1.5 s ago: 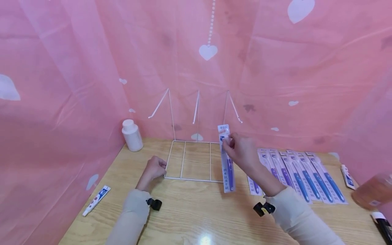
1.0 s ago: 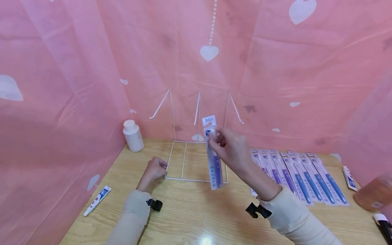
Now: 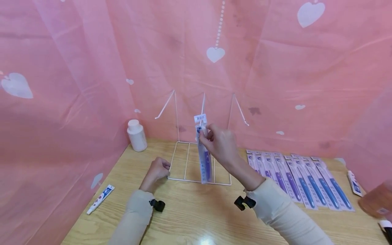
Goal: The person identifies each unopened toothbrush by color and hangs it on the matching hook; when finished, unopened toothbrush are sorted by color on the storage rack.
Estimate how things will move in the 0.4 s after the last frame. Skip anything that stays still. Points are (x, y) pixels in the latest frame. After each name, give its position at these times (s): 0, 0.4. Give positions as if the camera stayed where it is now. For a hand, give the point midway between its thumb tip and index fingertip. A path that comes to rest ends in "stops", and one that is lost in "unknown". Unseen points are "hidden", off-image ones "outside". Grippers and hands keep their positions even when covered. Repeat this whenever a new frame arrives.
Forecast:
purple toothbrush in package: (204, 150) (201, 141)

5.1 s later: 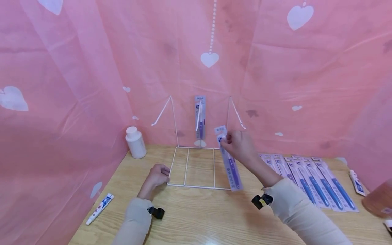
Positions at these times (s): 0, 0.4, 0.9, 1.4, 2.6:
purple toothbrush in package: (229, 159) (216, 155) (208, 153) (206, 154) (199, 126)
right hand: (233, 142) (220, 140) (212, 139) (209, 139) (207, 116)

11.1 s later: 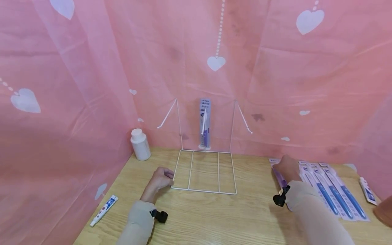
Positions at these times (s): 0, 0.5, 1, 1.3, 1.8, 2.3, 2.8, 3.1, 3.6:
purple toothbrush in package: (281, 181) (279, 181) (267, 170) (256, 162) (235, 155) (222, 155) (213, 158) (211, 157) hidden
right hand: (286, 168) (281, 165) (271, 151) (260, 147) (239, 143) (226, 143) (216, 145) (214, 143) unknown

